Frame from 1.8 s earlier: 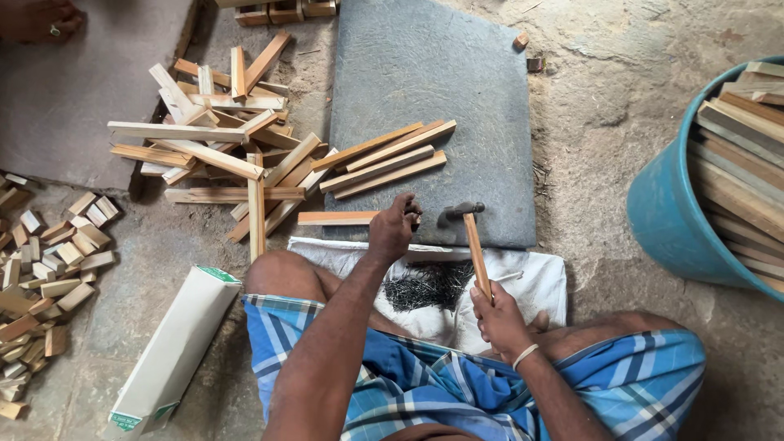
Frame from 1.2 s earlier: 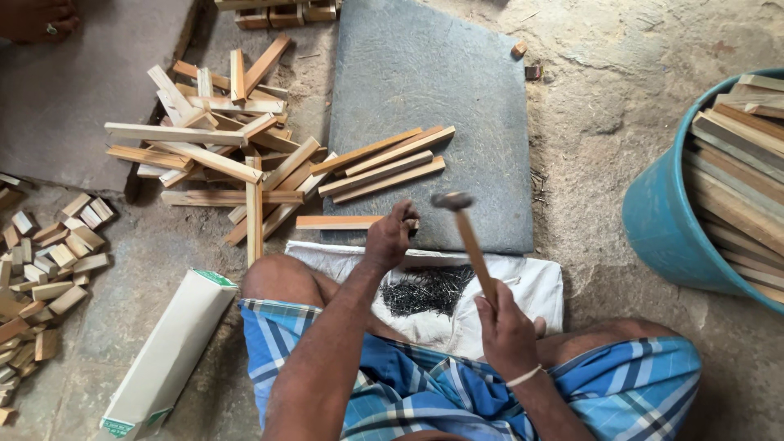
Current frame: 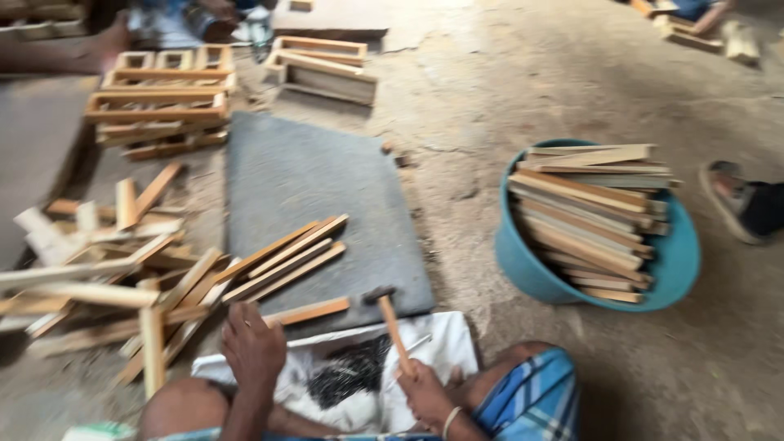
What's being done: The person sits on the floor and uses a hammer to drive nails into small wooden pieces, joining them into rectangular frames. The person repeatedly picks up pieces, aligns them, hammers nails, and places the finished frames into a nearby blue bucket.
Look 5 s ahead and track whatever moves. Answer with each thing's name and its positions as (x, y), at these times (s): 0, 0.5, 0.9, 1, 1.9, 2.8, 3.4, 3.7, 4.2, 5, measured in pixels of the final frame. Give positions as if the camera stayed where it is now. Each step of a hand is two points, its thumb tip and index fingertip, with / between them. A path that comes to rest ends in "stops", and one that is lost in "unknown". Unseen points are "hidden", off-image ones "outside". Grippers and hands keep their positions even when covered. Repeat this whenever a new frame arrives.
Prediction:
hammer with wooden handle: (392, 328) (384, 333) (373, 342) (380, 329) (393, 322) (410, 330) (414, 333) (412, 328) (408, 321) (414, 315)
orange and cream wooden strip: (300, 314) (279, 322) (279, 322) (279, 322) (275, 317) (274, 320) (230, 344) (82, 260) (140, 284) (140, 284)
pale wooden strip with dark brown side: (282, 269) (282, 269) (282, 269) (282, 269) (282, 269) (282, 269) (282, 269) (282, 269) (290, 288) (305, 306)
left hand: (289, 328)/(266, 313) (359, 381)/(359, 378) (359, 367)/(359, 359) (350, 362)/(349, 350) (335, 300)/(332, 287) (335, 313)/(326, 286) (295, 321)/(307, 310) (249, 274)/(245, 249) (288, 298)/(288, 279) (295, 305)/(299, 295)
right hand: (396, 373)/(398, 374) (390, 383)/(392, 387) (384, 382)/(386, 387) (389, 374)/(390, 380) (395, 358)/(395, 368) (406, 357)/(413, 345) (413, 342)/(416, 339) unknown

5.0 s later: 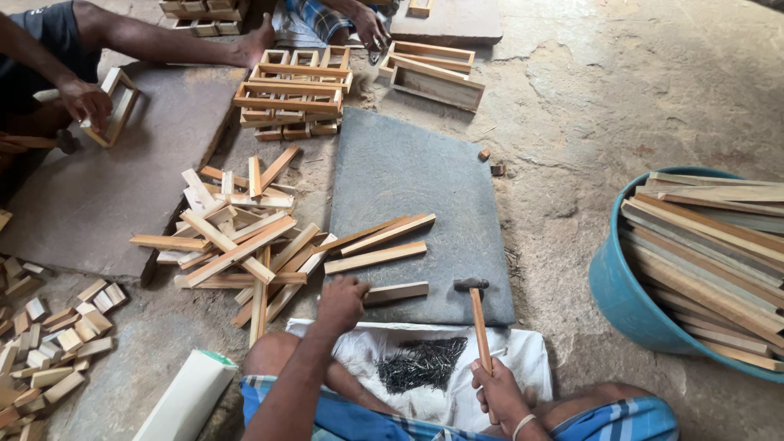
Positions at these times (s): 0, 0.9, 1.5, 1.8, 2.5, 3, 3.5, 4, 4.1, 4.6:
hammer with wooden handle: (479, 322) (447, 330) (459, 323) (461, 323) (441, 313) (438, 311) (480, 325) (472, 314) (466, 316) (445, 326)
pale wooden strip with dark brown side: (377, 294) (357, 293) (357, 293) (355, 292) (349, 290) (350, 287) (372, 276) (374, 279) (377, 283) (375, 285)
left hand: (365, 292)/(370, 283) (429, 375)/(431, 372) (393, 300)/(396, 297) (397, 291)/(402, 278) (405, 290)/(403, 275) (401, 294)/(400, 272) (322, 245)/(320, 230) (340, 294)/(319, 287) (368, 303)/(349, 291) (427, 368)/(432, 366)
right hand: (473, 365)/(473, 371) (452, 374)/(452, 379) (459, 368)/(458, 370) (461, 367)/(459, 375) (459, 358)/(469, 348) (457, 359)/(468, 352) (481, 368)/(479, 381) (472, 355)/(473, 370) (470, 355)/(471, 370) (460, 367)/(460, 382)

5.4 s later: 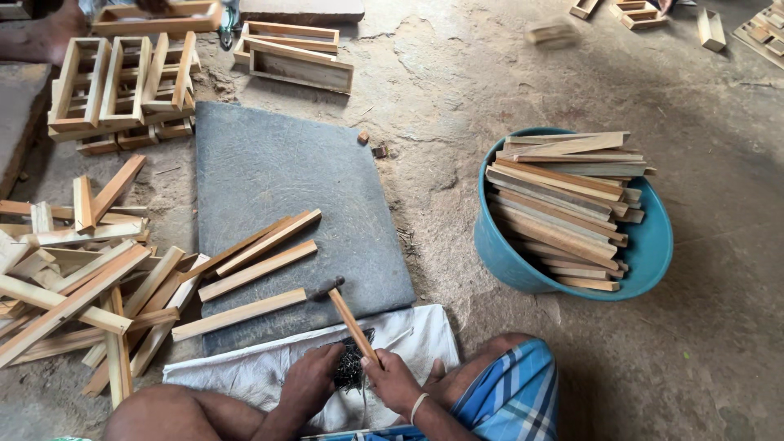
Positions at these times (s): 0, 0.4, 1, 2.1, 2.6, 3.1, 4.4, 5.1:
hammer with wooden handle: (350, 321) (359, 327) (359, 326) (364, 321) (358, 321) (328, 309) (377, 311) (370, 312)
pale wooden strip with dark brown side: (239, 315) (239, 315) (239, 315) (228, 319) (220, 315) (217, 315) (83, 251) (83, 251)
light tan wooden strip: (257, 271) (257, 271) (257, 271) (257, 271) (257, 271) (257, 271) (256, 270) (279, 332)
left hand: (327, 370)/(341, 346) (331, 368)/(340, 344) (341, 370)/(343, 356) (278, 310)/(280, 303) (293, 295)/(291, 279) (295, 293)/(291, 280) (261, 287)/(253, 265) (266, 327)/(281, 323)
right hand: (362, 360)/(366, 371) (365, 367)/(367, 376) (361, 367)/(365, 376) (369, 364)/(371, 372) (363, 361)/(366, 373) (353, 350)/(363, 336) (380, 360)/(381, 368) (368, 353)/(374, 362)

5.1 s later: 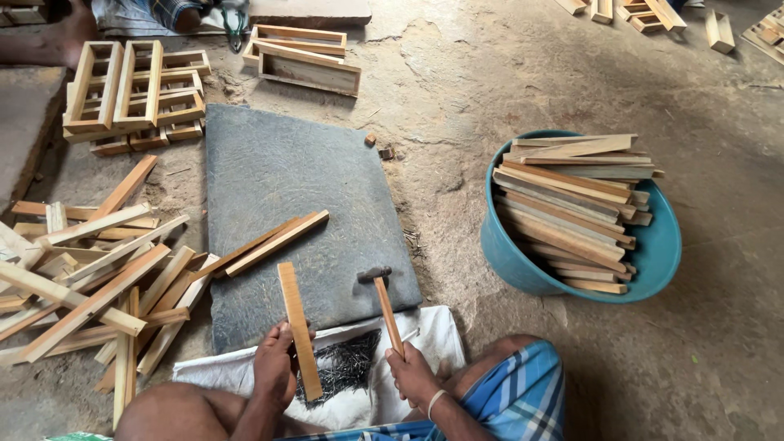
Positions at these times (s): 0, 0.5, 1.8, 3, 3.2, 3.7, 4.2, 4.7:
hammer with wooden handle: (387, 311) (389, 311) (378, 319) (372, 319) (371, 317) (353, 318) (355, 311) (386, 313)
light tan wooden strip: (299, 331) (309, 334) (268, 307) (257, 316) (256, 315) (251, 314) (258, 310) (263, 292)
left hand: (287, 326)/(301, 322) (293, 332)/(307, 324) (337, 366)/(340, 358) (313, 297)/(310, 282) (313, 296)/(309, 283) (313, 297)/(309, 288) (308, 301)/(299, 275) (224, 281)/(206, 275)
right hand: (386, 352)/(392, 361) (386, 349)/(392, 358) (385, 363)/(392, 375) (376, 364)/(378, 370) (376, 360)/(380, 367) (376, 360)/(387, 350) (379, 354)/(388, 344) (390, 354)/(394, 367)

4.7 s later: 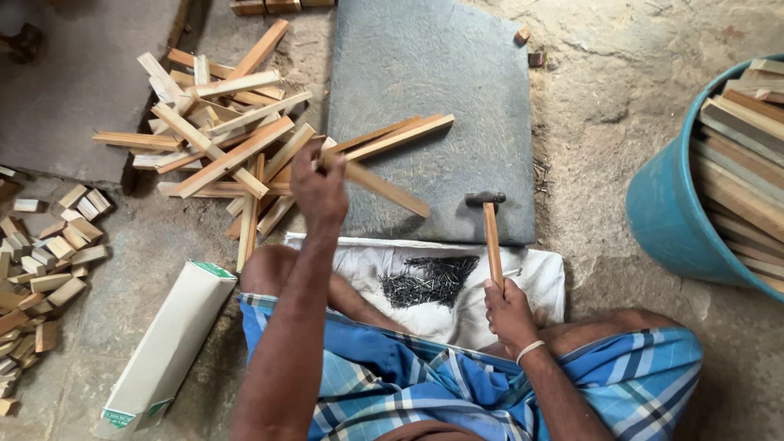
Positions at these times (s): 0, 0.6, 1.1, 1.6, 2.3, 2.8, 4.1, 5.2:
hammer with wooden handle: (492, 239) (460, 243) (458, 250) (473, 238) (452, 236) (456, 234) (491, 237) (471, 247)
light tan wooden strip: (376, 185) (361, 216) (361, 216) (356, 210) (354, 206) (359, 209) (197, 128) (197, 128)
orange-brown wooden strip: (366, 137) (366, 137) (366, 137) (366, 137) (366, 137) (366, 137) (409, 180) (368, 209)
left hand: (343, 164)/(326, 155) (432, 294)/(436, 288) (433, 274)/(430, 260) (411, 206)/(413, 192) (411, 204)/(412, 191) (405, 207)/(406, 181) (388, 198)/(396, 198) (445, 284)/(446, 277)
right hand: (487, 281)/(487, 294) (465, 290)/(467, 300) (467, 292)/(467, 302) (473, 282)/(469, 289) (470, 286)/(484, 279) (477, 287)/(491, 283) (484, 279)/(485, 294) (471, 289)/(475, 301)

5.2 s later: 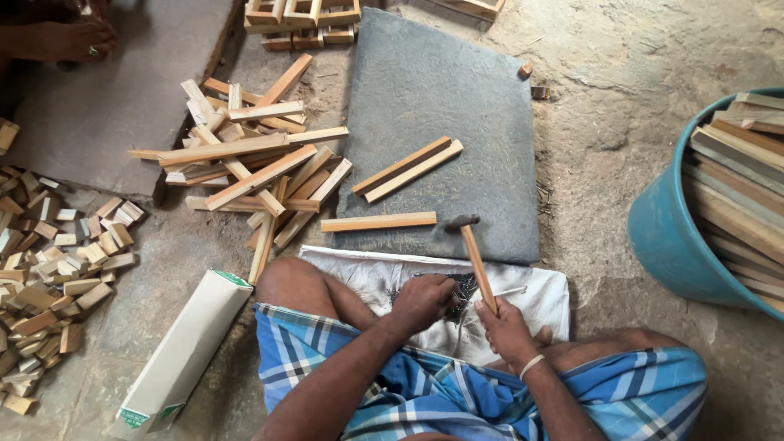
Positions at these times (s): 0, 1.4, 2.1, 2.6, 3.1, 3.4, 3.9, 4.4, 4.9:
hammer with wooden handle: (477, 261) (483, 232) (495, 257) (489, 254) (483, 251) (479, 249) (485, 252) (473, 234) (493, 248)
orange-brown wooden strip: (379, 222) (370, 215) (371, 215) (415, 230) (372, 224) (372, 224) (376, 220) stops
left hand: (451, 297)/(452, 290) (428, 212)/(426, 190) (430, 206)/(432, 188) (365, 230)/(355, 218) (421, 298)/(420, 289) (423, 256)/(432, 246) (419, 220)/(428, 209) (431, 216)/(430, 201) (420, 213)/(419, 183)
right hand: (477, 302)/(480, 314) (489, 286)/(500, 279) (491, 298)/(487, 311) unknown

